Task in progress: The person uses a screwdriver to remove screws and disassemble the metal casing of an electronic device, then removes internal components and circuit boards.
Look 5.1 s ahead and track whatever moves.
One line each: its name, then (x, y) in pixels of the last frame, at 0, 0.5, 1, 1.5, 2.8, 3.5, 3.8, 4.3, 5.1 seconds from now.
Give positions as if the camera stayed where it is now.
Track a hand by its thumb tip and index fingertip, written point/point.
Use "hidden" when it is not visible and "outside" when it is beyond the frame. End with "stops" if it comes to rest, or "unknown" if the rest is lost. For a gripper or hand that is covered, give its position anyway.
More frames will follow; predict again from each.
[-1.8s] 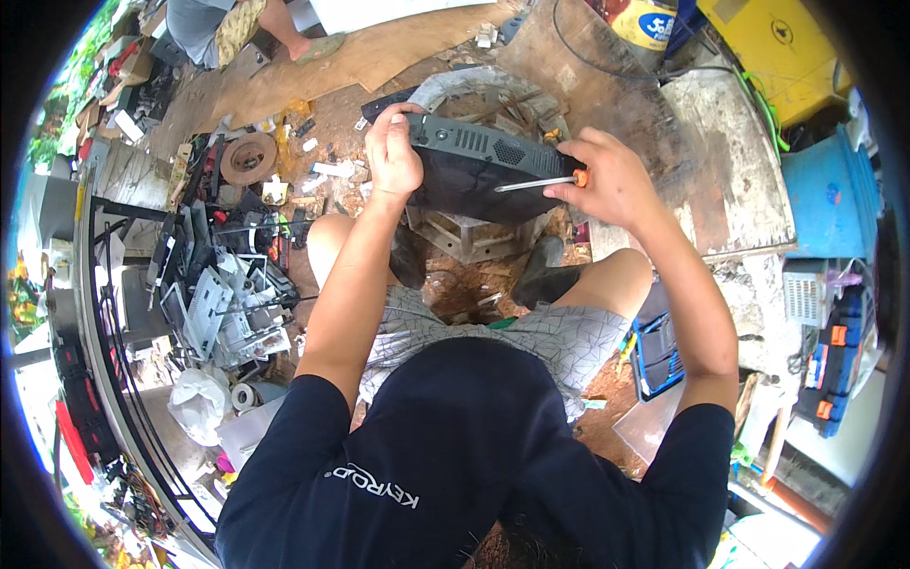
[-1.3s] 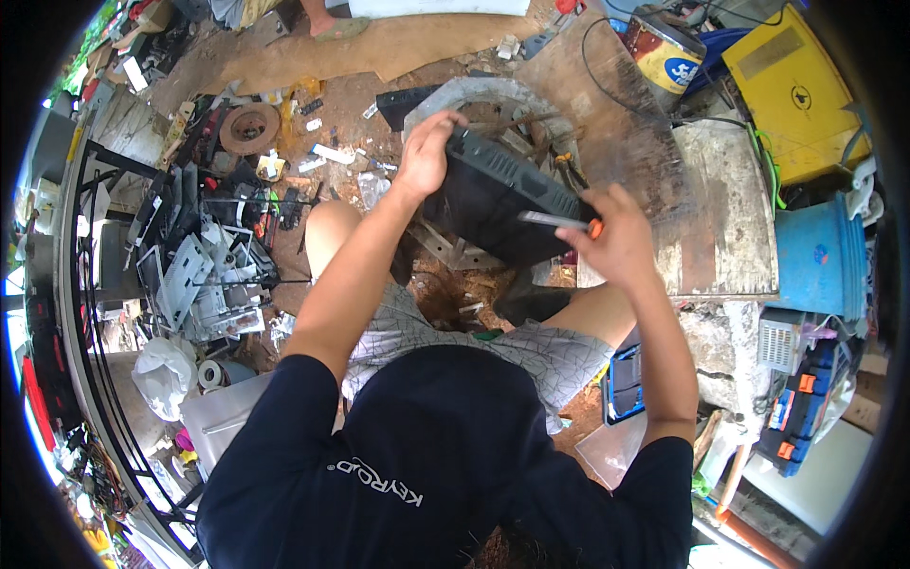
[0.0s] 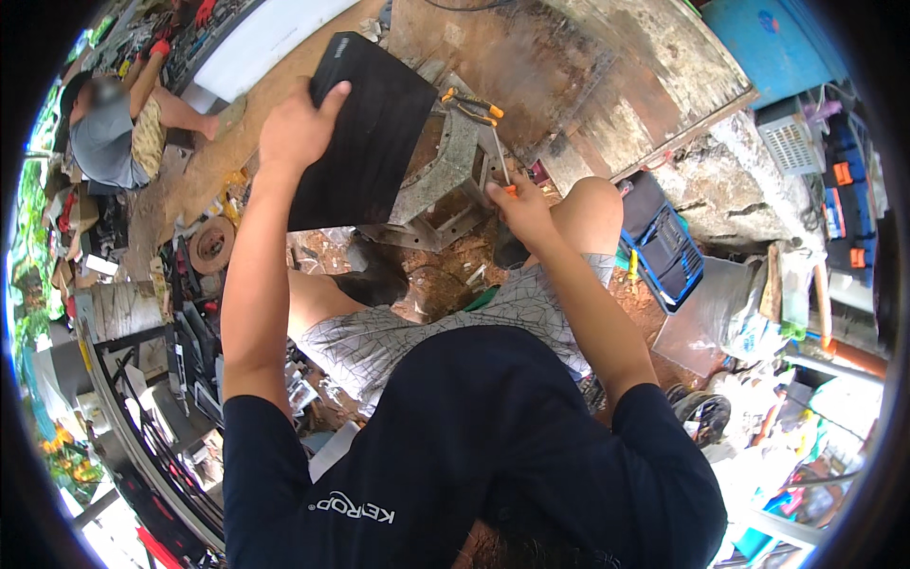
black metal video recorder box: (363, 135) (366, 157) (370, 169) (369, 188) (330, 174) (388, 180) (387, 169) (371, 153) (366, 140)
orange-handled screwdriver: (506, 176) (454, 150) (472, 138) (465, 201) (378, 168) (389, 103) (489, 72) (481, 112) (422, 146)
left hand: (346, 84)/(307, 88) (304, 112)/(285, 126) (297, 133)/(291, 149) (299, 161)/(311, 177) (324, 198)/(281, 174) (341, 213)/(313, 168) (331, 206)/(308, 163) (301, 160)/(270, 132) (336, 94)/(297, 92)
right hand: (490, 185)/(495, 180) (420, 156)/(445, 163) (440, 153)/(471, 139) (441, 215)/(461, 209) (382, 184)/(366, 143) (398, 127)/(389, 102) (464, 101)/(457, 79) (456, 158)/(459, 114) (417, 172)/(439, 148)

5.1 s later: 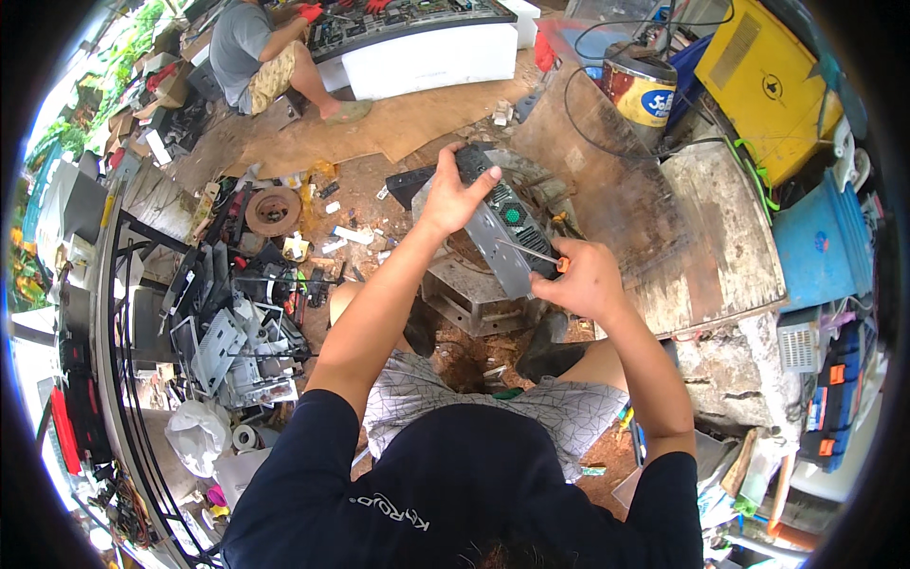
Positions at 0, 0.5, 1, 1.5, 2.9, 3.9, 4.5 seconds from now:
orange-handled screwdriver: (547, 259) (537, 263) (539, 262) (539, 259) (534, 262) (579, 276) (565, 285)
left hand: (498, 176)/(458, 148) (536, 316)/(501, 246) (529, 297)/(495, 228) (534, 296)/(495, 230) (524, 294)/(502, 253) (528, 297)/(512, 267) (536, 292)/(509, 262)
right hand: (537, 277)/(556, 266) (530, 281)/(543, 242) (536, 284)/(549, 254) (539, 282)/(550, 248) (527, 298)/(533, 238) (548, 299)/(555, 256) (543, 292)/(548, 271)

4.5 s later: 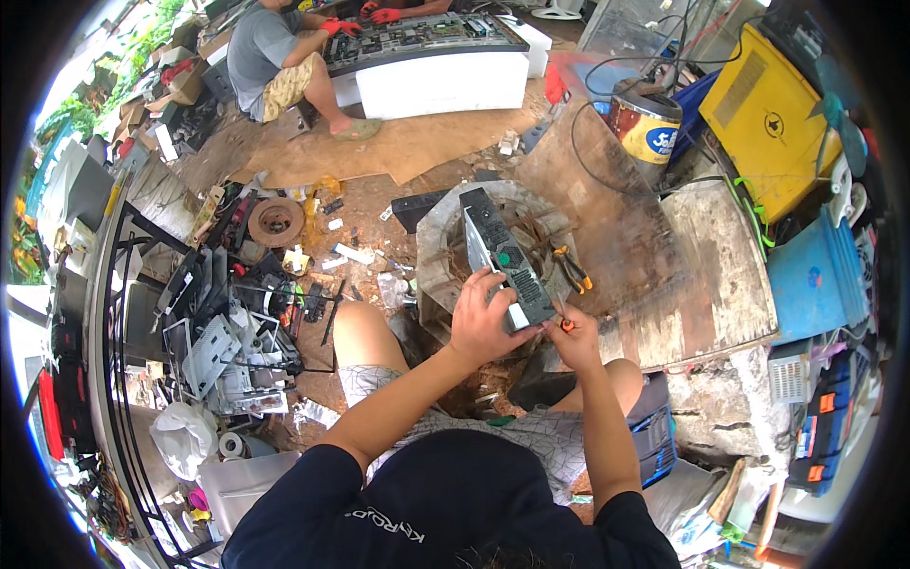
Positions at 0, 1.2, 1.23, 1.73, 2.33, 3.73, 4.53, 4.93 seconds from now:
black metal video recorder box: (502, 259) (491, 256) (489, 252) (482, 236) (487, 263) (500, 269) (507, 292) (507, 289)
orange-handled screwdriver: (563, 317) (509, 331) (503, 327) (465, 240) (468, 205) (597, 294) (595, 282) (594, 278)
left hand: (537, 323)/(512, 294) (494, 318)/(469, 272) (485, 313)/(457, 269) (454, 230)/(428, 195) (474, 192)/(455, 169) (418, 226)/(425, 211) (450, 255)/(448, 237) (450, 271)/(441, 242)
right hand: (542, 324)/(548, 304) (513, 326)/(523, 303) (505, 324)/(515, 301) (472, 254)/(484, 256) (480, 226)/(493, 223) (560, 302)/(579, 276) (571, 303)/(586, 273) (573, 305)/(586, 271)

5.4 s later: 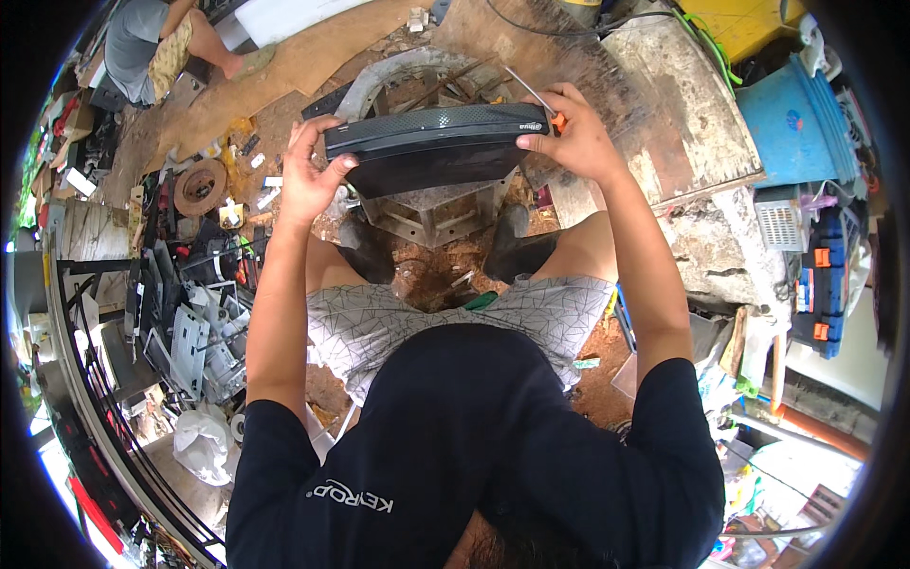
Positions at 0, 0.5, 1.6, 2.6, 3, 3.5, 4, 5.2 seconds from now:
black metal video recorder box: (435, 147) (431, 139) (430, 146) (445, 147) (452, 153) (407, 167) (444, 164) (421, 151)
orange-handled screwdriver: (547, 108) (565, 121) (524, 158) (593, 164) (574, 156) (529, 175) (528, 176) (432, 143)
left hand: (362, 157)/(338, 124) (358, 136)/(341, 105) (377, 92)/(357, 99) (372, 168)/(353, 139) (371, 157)/(351, 133) (342, 129)/(344, 143) (380, 136)/(380, 149) (405, 135)/(388, 107)
right hand: (520, 142)/(524, 102) (542, 121)/(542, 113) (510, 146)/(508, 156) (568, 149)/(566, 131) (544, 152)/(547, 132) (508, 166)/(507, 161) (501, 176)/(510, 164) (426, 164)/(424, 123)

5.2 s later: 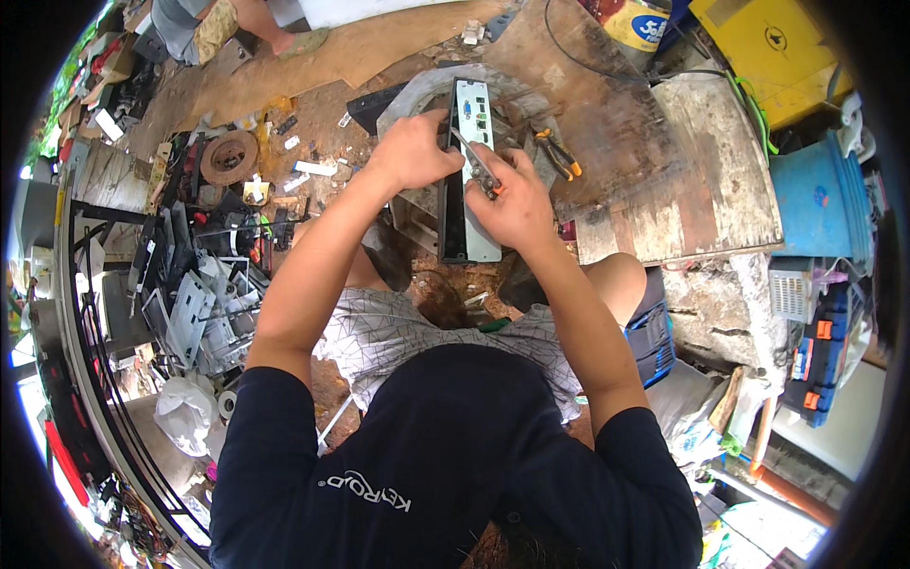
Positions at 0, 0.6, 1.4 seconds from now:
orange-handled screwdriver: (482, 168) (486, 156) (456, 156)
left hand: (456, 154)/(442, 122) (454, 174)/(453, 130) (425, 257)/(424, 241)
right hand: (473, 188)/(478, 147) (473, 179)/(477, 139) (451, 180)/(453, 141)

